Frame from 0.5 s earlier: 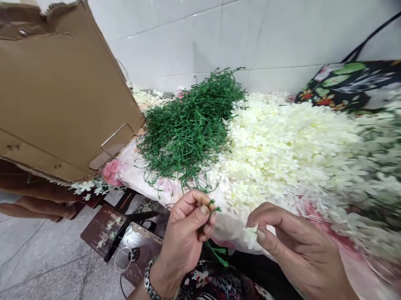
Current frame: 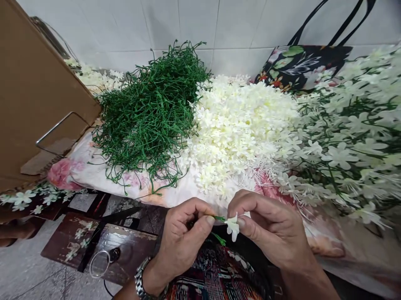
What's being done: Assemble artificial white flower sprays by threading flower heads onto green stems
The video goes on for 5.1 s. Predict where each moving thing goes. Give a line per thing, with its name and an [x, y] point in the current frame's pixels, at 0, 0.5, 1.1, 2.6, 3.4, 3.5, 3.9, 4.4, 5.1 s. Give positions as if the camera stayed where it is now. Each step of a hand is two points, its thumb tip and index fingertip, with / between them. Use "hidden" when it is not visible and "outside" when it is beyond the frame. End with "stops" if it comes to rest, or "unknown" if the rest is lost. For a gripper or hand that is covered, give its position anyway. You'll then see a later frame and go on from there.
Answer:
green branched plastic stem: [216, 230] [222, 228] [228, 229] [224, 217] [223, 216] [223, 216] [222, 219] [216, 230] [219, 230]
white flower head: [233, 227] [234, 221] [234, 220] [225, 210] [222, 207] [222, 207] [221, 206] [221, 210] [224, 212]
left hand: [212, 215]/[215, 223] [217, 216]/[225, 225] [219, 217]/[231, 224] [218, 207]/[222, 215] [215, 205]/[222, 215] [215, 205]/[221, 215] [216, 204]/[220, 216] [212, 208]/[220, 214] [215, 209]/[223, 215]
right hand: [235, 215]/[235, 223] [236, 212]/[237, 221] [238, 214]/[238, 221] [228, 208]/[227, 204] [229, 204]/[224, 208] [229, 203]/[223, 207] [226, 205]/[222, 206] [230, 213]/[228, 210] [230, 212]/[224, 213]

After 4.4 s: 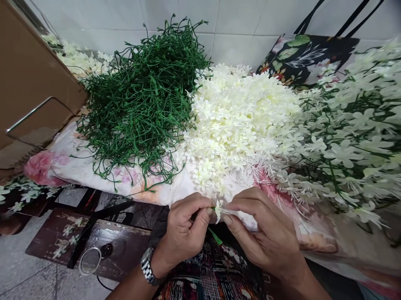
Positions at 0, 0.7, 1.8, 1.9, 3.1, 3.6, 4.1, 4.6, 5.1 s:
green branched plastic stem: [213, 231] [216, 230] [204, 217] [197, 216] [216, 209] [210, 202] [214, 203] [202, 221] [201, 222]
white flower head: [219, 210] [222, 212] [212, 196] [198, 186] hidden [198, 203] [185, 201] [193, 188] [193, 198]
left hand: [209, 208]/[217, 214] [212, 208]/[221, 214] [207, 195]/[208, 199] [200, 188]/[192, 189] [220, 223]/[210, 226] [212, 204]/[204, 208] [216, 196]/[207, 198] [212, 186]/[202, 192] [215, 196]/[207, 200]
right hand: [229, 213]/[227, 211] [228, 211]/[222, 212] [230, 206]/[226, 204] [232, 211]/[227, 208] [216, 216]/[220, 227] [210, 218]/[214, 230] [204, 219]/[203, 226] [249, 183]/[244, 191] [256, 197]/[250, 197]

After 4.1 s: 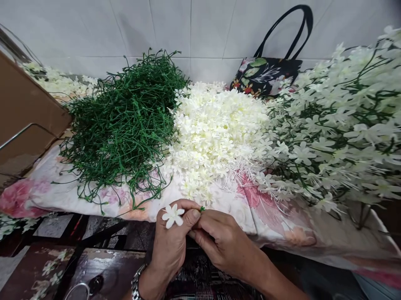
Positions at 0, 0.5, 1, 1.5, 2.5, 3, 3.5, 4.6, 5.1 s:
green branched plastic stem: [200, 213] [189, 234] [188, 234] [182, 235] [184, 235] [182, 237] [186, 245] [180, 253] [179, 254]
white flower head: [173, 216] [180, 202] [180, 212] [180, 209] [184, 210] [183, 208] [180, 207] [165, 212] [158, 222]
white flower head: hidden hidden [206, 197] [206, 197] [201, 194] [205, 202] [192, 216] [177, 219] [179, 220]
thin white plastic stamen: hidden hidden [232, 202] [227, 196] [212, 196] [220, 202] [205, 215] [192, 223] [194, 226]
left hand: [201, 207]/[194, 210] [197, 197]/[189, 204] [199, 207]/[194, 212] [194, 206]/[188, 208] [192, 211]/[190, 213] [193, 209]/[192, 210] [197, 208]/[194, 211] [184, 211]/[181, 215] [186, 216]/[183, 219]
right hand: [193, 231]/[193, 239] [233, 190]/[231, 198] [237, 203]/[232, 204] [228, 197]/[228, 203] [215, 196]/[210, 200] [217, 201]/[216, 206] [204, 216]/[201, 218] [196, 222]/[184, 224] [198, 223]/[186, 225]

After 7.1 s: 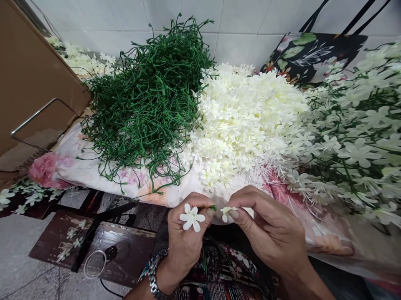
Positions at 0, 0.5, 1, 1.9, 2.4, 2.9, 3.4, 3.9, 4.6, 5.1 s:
green branched plastic stem: [207, 225] [216, 215] [219, 211] [216, 208] [220, 210] hidden hidden hidden [207, 236] [227, 220]
white flower head: [192, 217] [205, 228] [208, 221] [206, 215] [206, 218] [210, 215] [212, 216] [202, 219] [174, 203] [180, 234]
white flower head: [227, 213] [226, 214] [226, 211] [223, 209] [225, 211] [223, 206] [222, 208] [227, 221] [200, 191] [189, 207]
left hand: [213, 208]/[215, 209] [209, 215]/[224, 217] [210, 213]/[223, 219] [214, 210]/[216, 219] [217, 212]/[225, 222] [212, 210]/[220, 218] [214, 213]/[219, 219] [220, 222]/[220, 230] [216, 196]/[198, 194] [224, 222]/[212, 211]
right hand: [229, 208]/[227, 211] [233, 210]/[224, 213] [232, 206]/[225, 214] [225, 206]/[218, 207] [236, 213]/[229, 215] [229, 205]/[226, 213] [229, 207]/[224, 213] [239, 222]/[232, 223] [247, 225]/[238, 207] [229, 223]/[226, 238]

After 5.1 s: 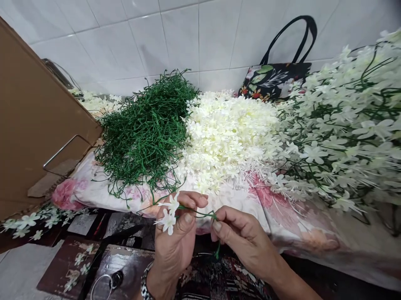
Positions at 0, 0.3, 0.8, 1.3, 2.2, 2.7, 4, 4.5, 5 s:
green branched plastic stem: [207, 215] [215, 208] [210, 214] [205, 219] [221, 189] [210, 188] [211, 213] [202, 210] [193, 211]
white flower head: [167, 222] [191, 219] hidden hidden hidden hidden hidden hidden hidden
white flower head: hidden hidden hidden hidden hidden [221, 188] [220, 212] [217, 209] [225, 211]
thin white plastic stamen: hidden hidden hidden hidden hidden [236, 182] hidden [221, 211] hidden
left hand: [197, 212]/[191, 206] [171, 225]/[161, 204] [217, 216]/[229, 215] [221, 215]/[222, 230] [210, 188]/[218, 189] [209, 188]/[212, 196] [216, 209]/[220, 216] [212, 208]/[212, 212] [207, 203]/[208, 208]
right hand: [212, 220]/[213, 235] [232, 210]/[230, 219] [222, 219]/[217, 224] [225, 216]/[222, 229] [249, 183]/[245, 189] [242, 184]/[236, 187] [223, 208]/[222, 214] [215, 218]/[212, 198] [229, 208]/[229, 213]

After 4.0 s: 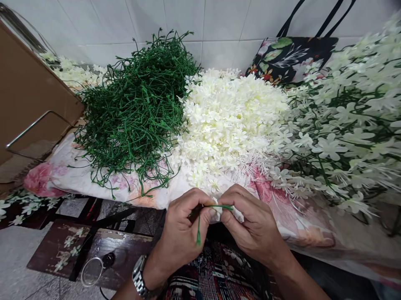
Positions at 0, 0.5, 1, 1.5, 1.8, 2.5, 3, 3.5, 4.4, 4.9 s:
green branched plastic stem: [206, 212] [196, 208] [186, 209] [185, 216] [187, 214] [189, 209] [188, 210] [182, 207] [188, 211] [200, 215]
white flower head: [216, 210] [212, 206] [222, 210] [214, 206] [213, 202] [210, 195] [208, 196] [210, 194] [211, 200] [227, 213]
thin white plastic stamen: hidden [217, 209] hidden hidden hidden hidden hidden [217, 195] [227, 207] [233, 214]
left hand: [211, 207]/[216, 216] [208, 205]/[207, 210] [202, 201]/[202, 206] [200, 208]/[206, 209] [205, 205]/[212, 212] [204, 199]/[205, 210] [203, 199]/[205, 210] [204, 197]/[205, 206] [206, 201]/[207, 213] [212, 210]/[221, 213]
right hand: [220, 206]/[218, 213] [211, 218]/[208, 195] [228, 207]/[227, 214] [223, 208]/[220, 215] [224, 203]/[220, 213] [217, 195]/[214, 203] [213, 194]/[210, 201] [219, 200]/[216, 193] [219, 199]/[211, 205] [243, 207]/[233, 203]

